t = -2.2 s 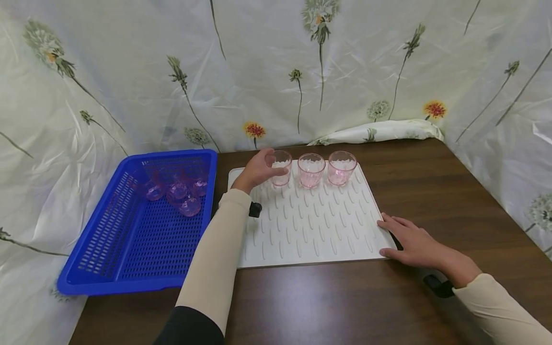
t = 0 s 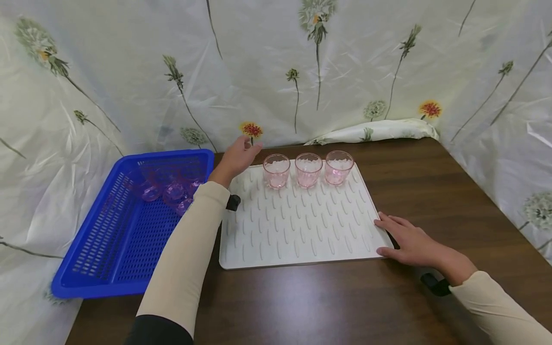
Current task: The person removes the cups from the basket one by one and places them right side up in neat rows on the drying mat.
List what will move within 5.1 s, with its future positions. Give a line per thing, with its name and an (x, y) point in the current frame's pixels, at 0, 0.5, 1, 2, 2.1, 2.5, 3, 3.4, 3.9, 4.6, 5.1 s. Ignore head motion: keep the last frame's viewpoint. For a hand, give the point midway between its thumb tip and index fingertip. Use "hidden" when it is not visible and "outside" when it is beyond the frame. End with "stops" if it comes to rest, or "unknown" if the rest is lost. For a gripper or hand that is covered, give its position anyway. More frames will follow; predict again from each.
pink translucent cup: (179, 201) (179, 201) (179, 201) (179, 201) (179, 201) (179, 201) (187, 201) (189, 202) (188, 203) (183, 201) (188, 178)
left hand: (268, 142) (255, 138) (211, 155) (184, 187) (184, 191) (189, 194) (200, 194) (203, 195) (204, 197) (200, 192) (199, 167)

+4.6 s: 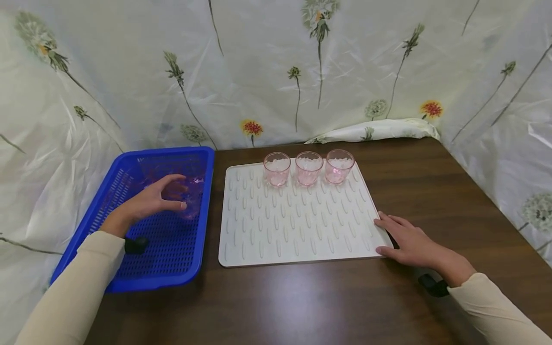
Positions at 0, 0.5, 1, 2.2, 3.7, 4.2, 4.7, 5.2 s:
pink translucent cup: (184, 198) (188, 176) (199, 171) (243, 157) (248, 170) stops
left hand: (200, 190) (199, 165) (213, 160) (255, 148) (260, 162) (261, 163) unknown

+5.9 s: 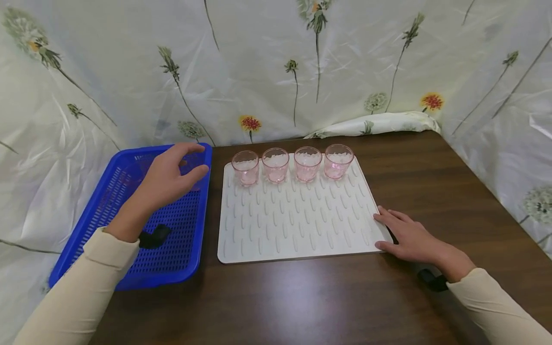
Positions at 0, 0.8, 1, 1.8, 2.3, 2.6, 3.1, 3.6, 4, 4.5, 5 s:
pink translucent cup: (144, 181) (144, 181) (144, 181) (144, 181) (147, 180) (147, 183) (146, 185) (144, 187) (145, 193) (146, 191) (151, 188)
left hand: (219, 158) (178, 164) (165, 163) (152, 168) (154, 171) (157, 171) (157, 174) (157, 178) (157, 184) (158, 182) (163, 180)

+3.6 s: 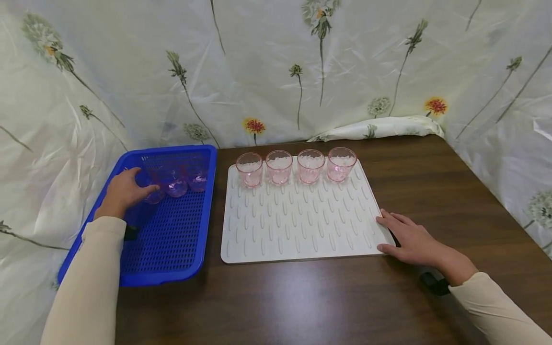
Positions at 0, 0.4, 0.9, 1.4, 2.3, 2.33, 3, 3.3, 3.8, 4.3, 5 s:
pink translucent cup: (151, 187) (151, 192) (153, 190) (157, 188) (177, 136) (179, 134) (250, 137) (280, 146) (315, 164) (327, 182) (335, 190)
left hand: (163, 178) (163, 184) (164, 182) (169, 180) (189, 130) (192, 129) (263, 134) (292, 143) (326, 162) (336, 177) (344, 186)

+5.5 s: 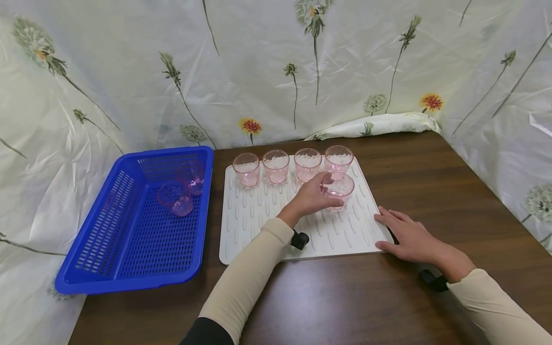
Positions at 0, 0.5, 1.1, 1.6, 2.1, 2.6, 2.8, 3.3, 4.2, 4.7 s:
left hand: (346, 187) (348, 188) (348, 189) (345, 184) (333, 160) (288, 168) (265, 170) (212, 168) (183, 184) (190, 191)

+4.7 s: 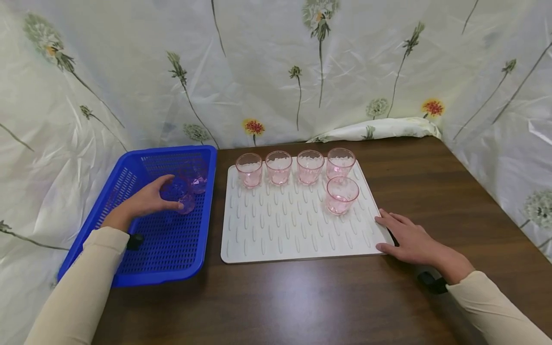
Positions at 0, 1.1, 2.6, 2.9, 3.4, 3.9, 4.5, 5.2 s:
pink translucent cup: (179, 196) (177, 196) (231, 140) (264, 140) (300, 156) (301, 172) (302, 186) (300, 189)
left hand: (193, 189) (192, 187) (239, 132) (274, 133) (311, 150) (313, 167) (312, 181) (310, 183)

